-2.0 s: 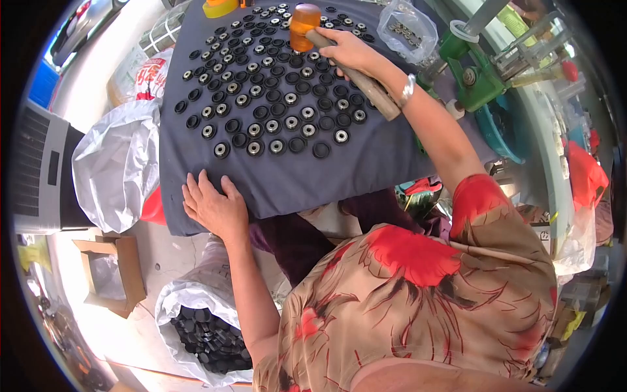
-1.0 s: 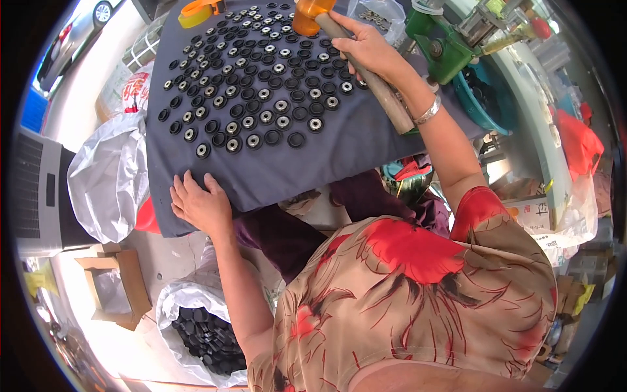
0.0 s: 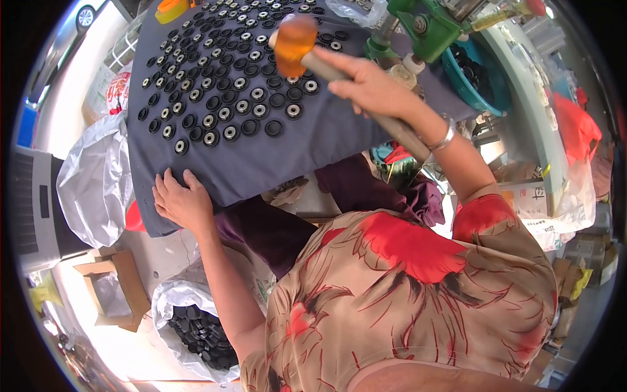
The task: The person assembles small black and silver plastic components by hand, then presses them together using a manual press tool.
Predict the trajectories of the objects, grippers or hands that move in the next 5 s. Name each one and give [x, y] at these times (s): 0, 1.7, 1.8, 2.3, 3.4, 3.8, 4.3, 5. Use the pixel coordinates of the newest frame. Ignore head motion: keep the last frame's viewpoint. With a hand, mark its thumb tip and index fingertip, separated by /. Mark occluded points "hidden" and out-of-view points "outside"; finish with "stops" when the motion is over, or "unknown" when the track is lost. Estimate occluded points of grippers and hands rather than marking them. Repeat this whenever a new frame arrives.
orange-headed mallet with wooden handle: [343, 83] [379, 64] [370, 75] [338, 20] [305, 15] [297, 6] [288, 5] [258, 2]
right hand: [333, 86]/[316, 48] [362, 58]/[366, 27] [352, 65]/[355, 36] [321, 4]/outside [289, 8]/outside [281, 1]/outside [268, 0]/outside outside

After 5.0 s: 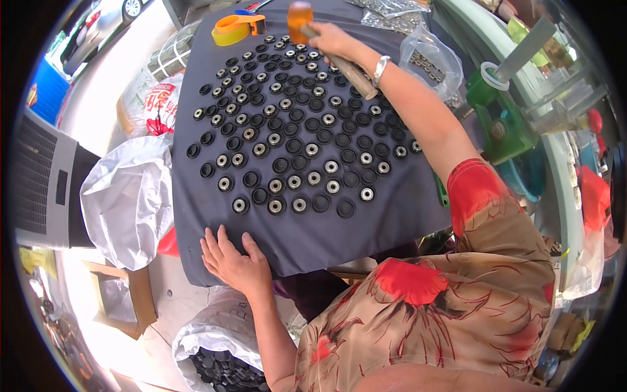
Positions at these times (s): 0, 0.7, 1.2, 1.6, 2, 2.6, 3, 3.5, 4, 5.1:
orange-headed mallet with wooden handle: [328, 49] [324, 53] [311, 49] [308, 40] [298, 35] [327, 34] [367, 22] [385, 71] [386, 66] [403, 88]
right hand: [309, 42]/[304, 22] [307, 47]/[301, 24] [290, 40]/[286, 20] [290, 28]/[288, 10] [277, 32]/[272, 13] [310, 28]/[308, 13] [350, 10]/[349, 2] [371, 58]/[371, 43] [372, 54]/[372, 37] [390, 74]/[393, 53]

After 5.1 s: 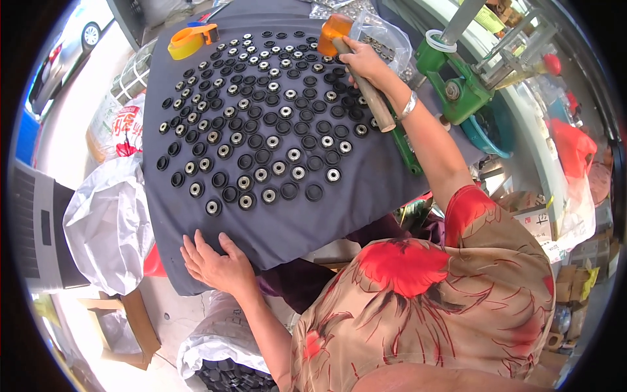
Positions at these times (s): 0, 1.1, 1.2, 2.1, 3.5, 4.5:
orange-headed mallet with wooden handle: [356, 71] [318, 69] [316, 69] [293, 60] [405, 120] [487, 190]
left hand: [217, 237]/[195, 232] [220, 235]/[196, 231] [221, 235]/[197, 232] [219, 237]/[197, 232] [215, 230]/[193, 226] [195, 230]/[177, 230]
right hand: [341, 58]/[343, 39] [298, 61]/[294, 36] [296, 64]/[290, 41] [272, 54]/[266, 30] [393, 114]/[396, 76] [479, 214]/[496, 172]

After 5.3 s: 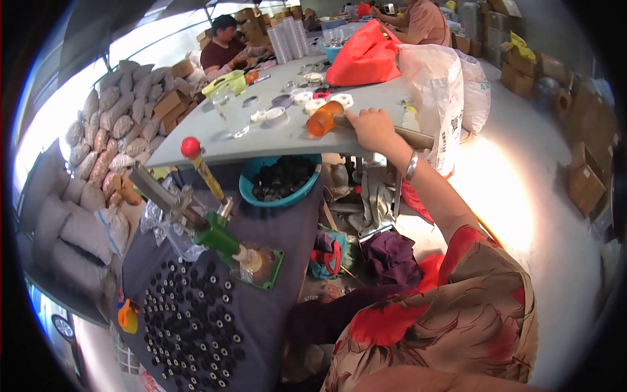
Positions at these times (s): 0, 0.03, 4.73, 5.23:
orange-headed mallet with wooden handle: [358, 124] [358, 124] [316, 161] [316, 161]
black round plastic cap: hidden hidden [236, 336] [244, 276]
left hand: outside outside [244, 336]/[225, 335] [255, 277]/[223, 272]

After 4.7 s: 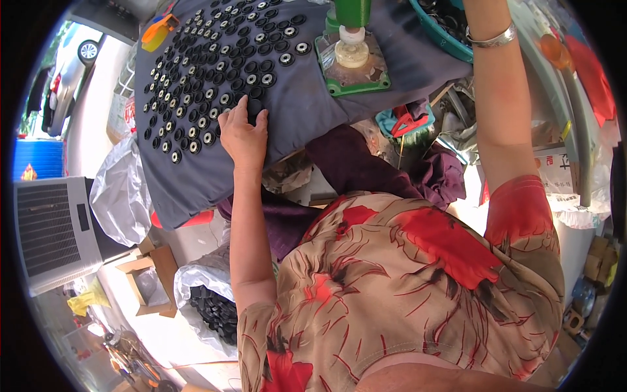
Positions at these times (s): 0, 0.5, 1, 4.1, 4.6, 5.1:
black round plastic cap: [254, 107] [332, 55] [344, 51] hidden hidden hidden
left hand: [262, 113]/[243, 98] [340, 65]/[311, 31] [353, 57]/[324, 21] [220, 159]/[209, 149] [213, 139]/[205, 131] [218, 141]/[210, 132]

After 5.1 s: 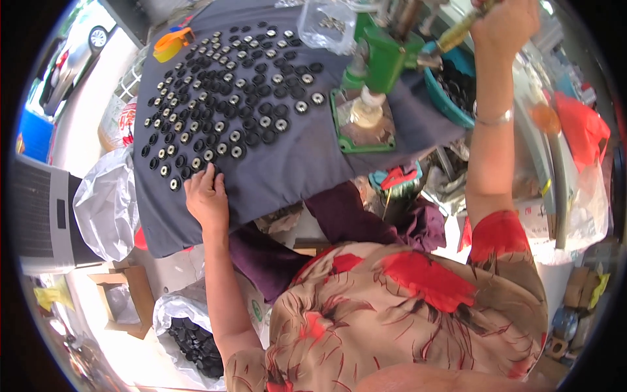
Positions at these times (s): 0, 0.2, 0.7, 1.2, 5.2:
red-knobbed lever of the green press: [462, 27] [445, 40] [443, 53] [481, 83] hidden
black cap with silver bearing: [215, 171] [250, 149] [361, 110] [359, 110] hidden
left hand: [219, 176]/[213, 166] [253, 156]/[243, 140] [365, 118]/[353, 82] [364, 114]/[346, 76] [202, 177]/[195, 167]
right hand: outside outside outside [549, 103]/[526, 81] unknown

